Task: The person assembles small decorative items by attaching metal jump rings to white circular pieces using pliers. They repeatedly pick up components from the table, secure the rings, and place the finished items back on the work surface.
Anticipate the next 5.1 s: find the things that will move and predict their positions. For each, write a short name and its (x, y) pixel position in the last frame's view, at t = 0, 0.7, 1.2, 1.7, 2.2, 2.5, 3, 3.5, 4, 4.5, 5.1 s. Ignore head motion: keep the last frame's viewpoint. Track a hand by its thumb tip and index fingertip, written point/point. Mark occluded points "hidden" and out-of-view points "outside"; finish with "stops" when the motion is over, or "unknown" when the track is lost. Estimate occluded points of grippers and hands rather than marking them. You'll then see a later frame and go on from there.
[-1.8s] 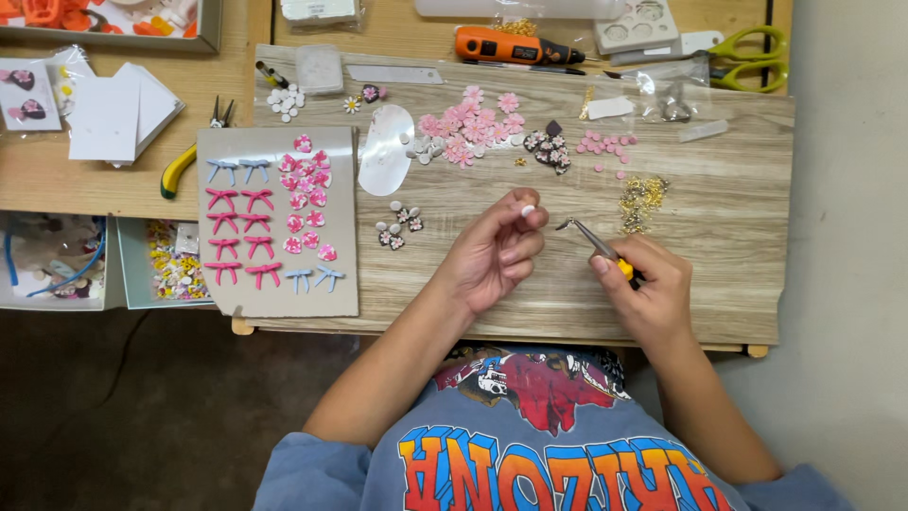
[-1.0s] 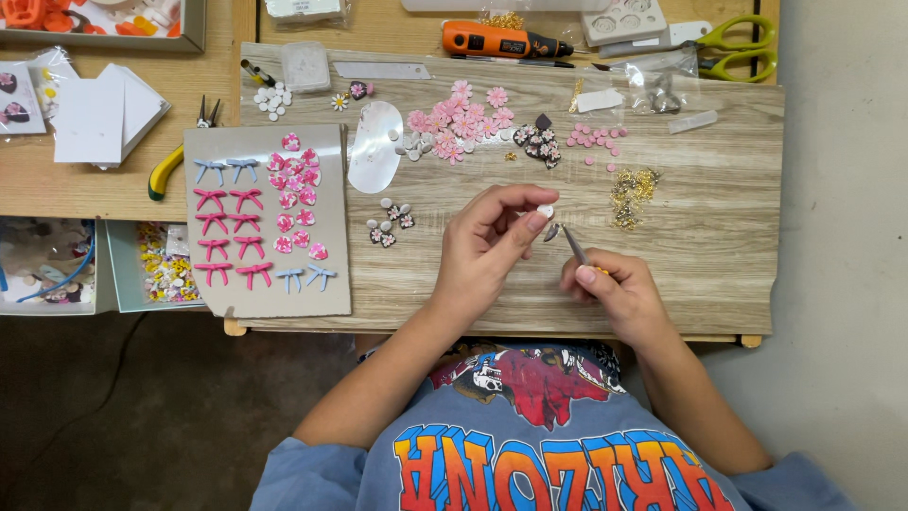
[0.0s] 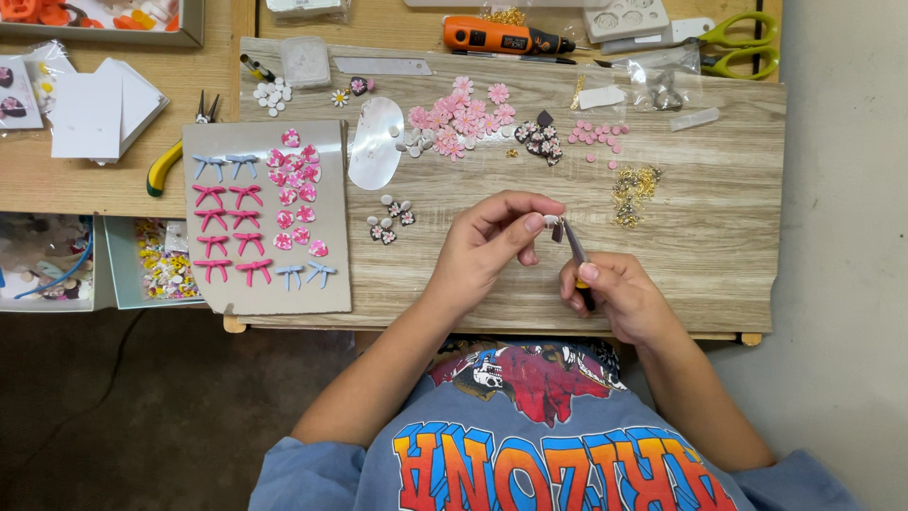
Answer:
yellow-handled needle-nose pliers: (580, 261) (590, 256) (598, 257) (595, 259) (595, 262) (595, 266) (594, 265) (593, 267) (596, 267) (593, 263) (598, 259)
white circular piece: (550, 220) (540, 221) (527, 238) (526, 235) (535, 243) (532, 252) (534, 252) (537, 255) (537, 256) (540, 253) (538, 242)
dark heart charm with flower: (556, 233) (539, 239) (524, 245) (524, 244) (538, 251) (534, 259) (539, 253) (543, 255) (543, 256) (547, 249) (549, 244)
left hand: (538, 217)/(553, 203) (543, 236)/(539, 210) (528, 245)/(534, 230) (530, 244)/(532, 232) (527, 248)/(528, 236) (523, 256)/(525, 244) (527, 256)/(528, 246) (533, 254)/(531, 245) (532, 258)/(531, 250) (535, 252)/(532, 245) (539, 255)/(539, 228)
right hand: (583, 266)/(561, 292) (571, 255)/(575, 258) (581, 259)/(585, 240) (575, 261)/(583, 249) (575, 264)/(583, 250) (573, 268)/(588, 250) (575, 270)/(582, 253) (573, 270)/(575, 259) (576, 272)/(583, 257) (574, 269)/(577, 258) (579, 266)/(583, 252)

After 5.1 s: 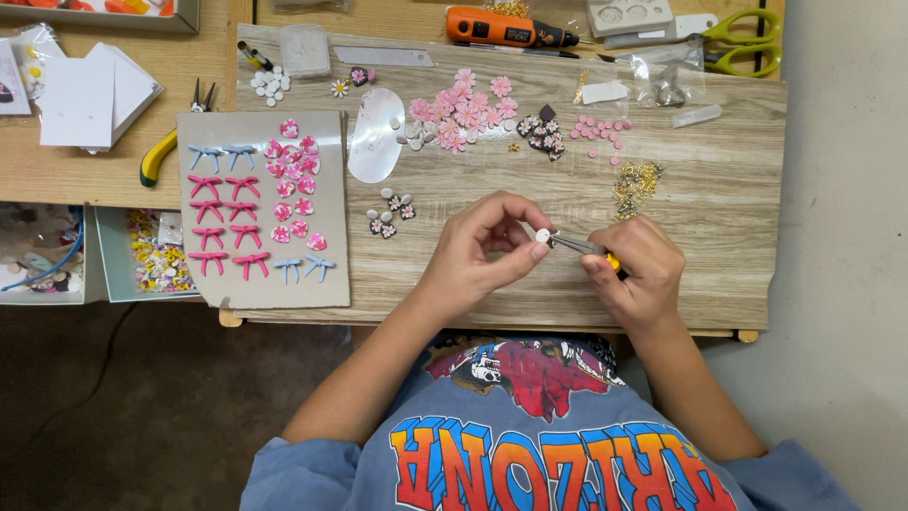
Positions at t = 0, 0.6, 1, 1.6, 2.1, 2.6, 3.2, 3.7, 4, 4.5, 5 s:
yellow-handled needle-nose pliers: (600, 254) (594, 250) (614, 244) (614, 242) (604, 244) (585, 246) (584, 245) (578, 246) (565, 243) (566, 227) (564, 219)
white circular piece: (542, 236) (533, 222) (511, 199) (525, 216) (537, 230) (545, 229) (544, 227) (543, 229) (520, 228) hidden hidden
dark heart charm with flower: (552, 238) (530, 220) (516, 208) (528, 238) (539, 242) (550, 245) (550, 244) (546, 245) (526, 241) (418, 236) (414, 234)
left hand: (543, 249)/(543, 222) (537, 231)/(536, 210) (505, 190)/(523, 177) (521, 233)/(537, 223) (537, 237)/(544, 222) (546, 237)/(550, 216) (540, 236)/(543, 216) (539, 238)/(544, 218) (518, 236)/(521, 216) (408, 238)/(412, 229) (402, 223)/(411, 217)
right hand: (582, 261)/(585, 247) (572, 255)/(581, 240) (600, 246)/(596, 235) (595, 240)/(595, 232) (573, 244)/(572, 224) (550, 250)/(556, 246) (550, 250)/(556, 249) (546, 249)/(552, 248) (533, 245)/(533, 234) (533, 232)/(529, 217) (538, 228)/(531, 221)

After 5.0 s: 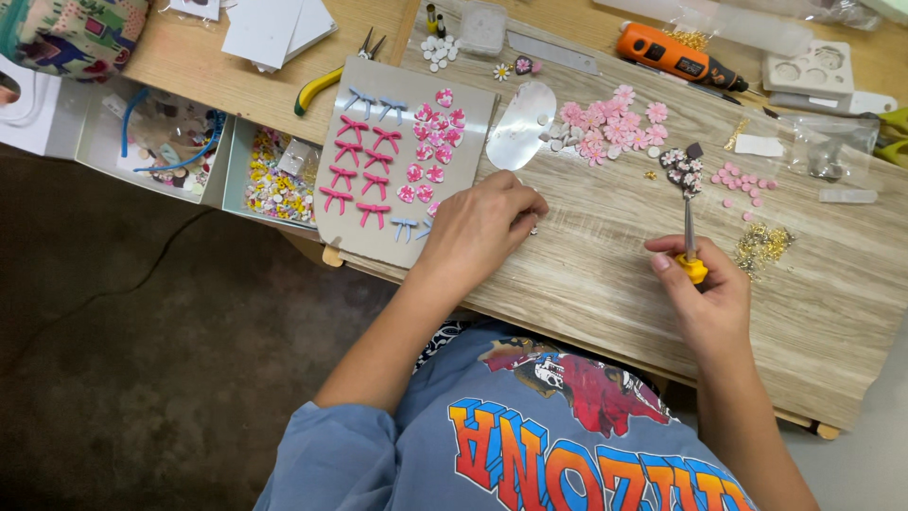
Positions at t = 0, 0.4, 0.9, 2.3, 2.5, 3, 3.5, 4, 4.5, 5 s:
yellow-handled needle-nose pliers: (690, 258) (705, 264) (846, 287) (861, 308) (860, 308) (857, 308) (859, 308) (753, 306) (689, 290) (701, 289)
small metal jump ring: hidden hidden hidden hidden hidden hidden hidden (744, 261) (670, 239) (665, 245)
left hand: (531, 216)/(539, 213) (591, 212)/(586, 210) (737, 247)/(734, 243) (775, 261)/(783, 266) (783, 261)/(784, 262) (775, 264)/(770, 268) (782, 252)/(780, 249) (731, 258)/(732, 253) (669, 248)/(667, 243) (664, 252)/(667, 248)
right hand: (658, 259)/(652, 250) (672, 258)/(669, 244) (816, 270)/(818, 259) (830, 287)/(837, 280) (831, 287)/(836, 280) (829, 287)/(834, 280) (828, 289)/(834, 280) (727, 286)/(740, 277) (659, 278)/(666, 283) (672, 278)/(684, 272)

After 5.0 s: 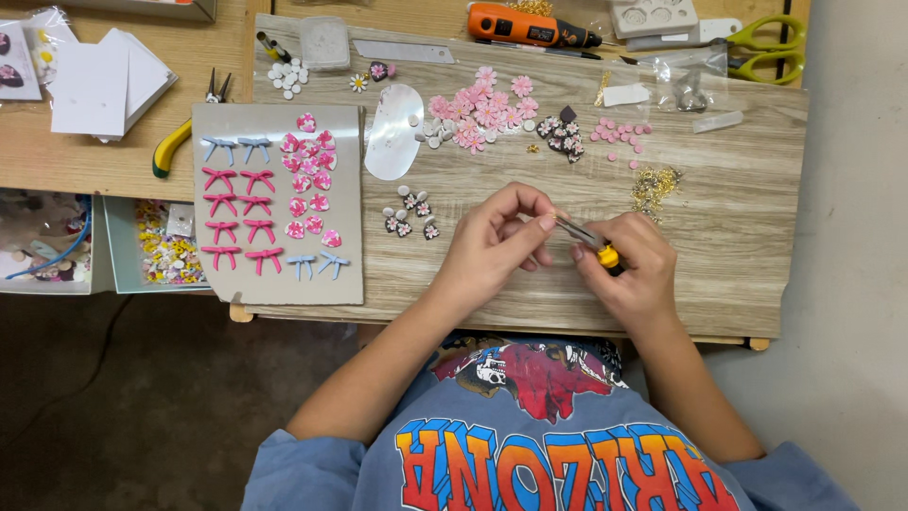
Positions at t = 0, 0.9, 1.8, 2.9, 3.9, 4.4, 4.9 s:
yellow-handled needle-nose pliers: (600, 248) (605, 250) (655, 206) (602, 271) (583, 276) (586, 284) (585, 274)
small metal jump ring: (555, 216) (553, 219) (613, 164) (559, 231) (548, 226) (550, 230) (548, 222)
left hand: (550, 224)/(554, 220) (547, 220)/(549, 217) (580, 158)/(585, 133) (540, 239)/(554, 218) (532, 240)/(535, 218) (532, 239)/(543, 223) (526, 228)/(536, 212)
right hand: (573, 244)/(582, 236) (579, 246)/(584, 239) (647, 201)/(642, 210) (595, 268)/(579, 281) (586, 261)/(563, 295) (591, 262)/(566, 308) (585, 259)/(567, 286)

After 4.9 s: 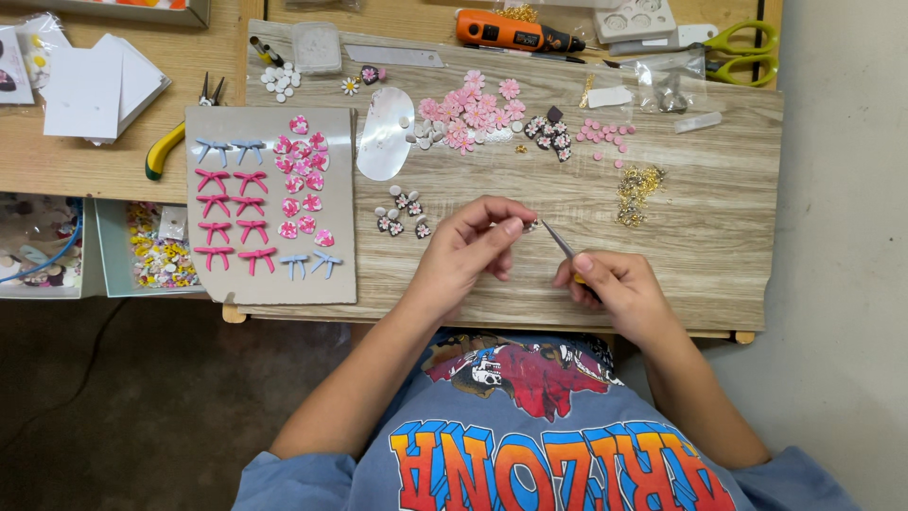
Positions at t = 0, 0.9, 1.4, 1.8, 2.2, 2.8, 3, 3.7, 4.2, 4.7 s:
yellow-handled needle-nose pliers: (577, 270) (589, 252) (595, 248) (566, 204) (517, 160) (537, 174) (558, 197) (633, 255) (617, 258) (610, 260)
dark heart charm with flower: (529, 224) (541, 226) (545, 217) (497, 177) (451, 136) (473, 152) (494, 171) (588, 215) (569, 227) (562, 232)
white circular piece: hidden hidden hidden hidden hidden hidden (464, 160) (558, 229) stops
small metal jump ring: (541, 220) (545, 216) (549, 213) hidden hidden hidden hidden (600, 212) (578, 225) (570, 228)
left hand: (519, 224)/(529, 209) (543, 236)/(556, 216) (544, 234)/(528, 244) (461, 166)/(462, 153) (427, 131)/(428, 124) (437, 150)/(433, 144) (466, 170)/(467, 160) (551, 200)/(575, 221) (558, 228)/(566, 204) (557, 229)/(566, 209)
right hand: (577, 255)/(560, 283) (573, 252)/(574, 241) (580, 246)/(581, 235) (549, 205)/(557, 192) (497, 161)/(505, 149) (524, 171)/(530, 176) (543, 194)/(545, 193) (627, 248)/(612, 258) (608, 253)/(597, 263) (603, 255)/(592, 265)

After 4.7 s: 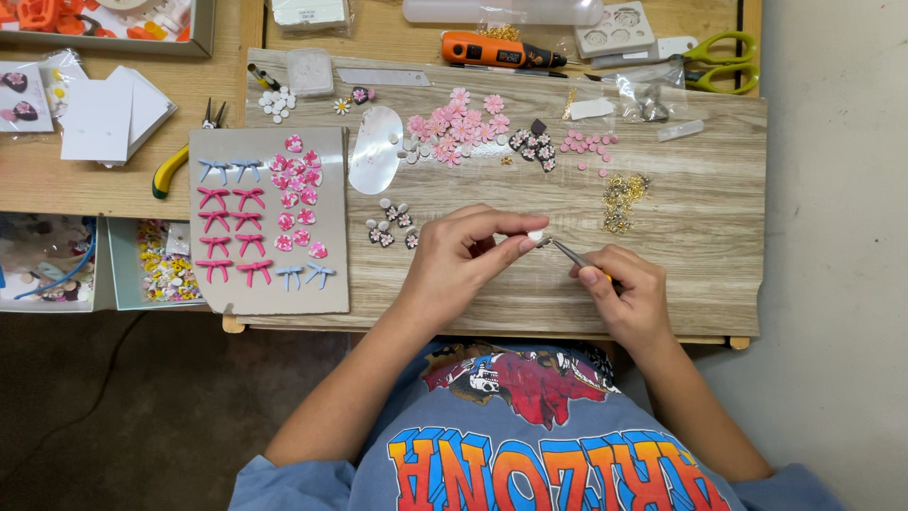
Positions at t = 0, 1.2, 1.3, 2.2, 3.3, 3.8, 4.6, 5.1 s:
yellow-handled needle-nose pliers: (590, 268) (577, 277) (577, 282) (585, 267) (592, 270) stops
dark heart charm with flower: (543, 243) (544, 256) (545, 256) (542, 246) hidden (541, 267) (547, 261) (544, 259)
white circular piece: (535, 236) (536, 242) (535, 242) (535, 237) (527, 252) (535, 257) stops
left hand: (530, 239)/(537, 220) (528, 240)/(537, 236) (527, 238)/(537, 233) (534, 246)/(538, 227) (532, 258)/(535, 243) (527, 263)/(526, 250) stops
right hand: (583, 264)/(574, 274) (577, 268)/(563, 300) (577, 269)/(562, 306) (568, 267)/(570, 259) (572, 273)/(576, 255) (570, 280)/(577, 262) stops

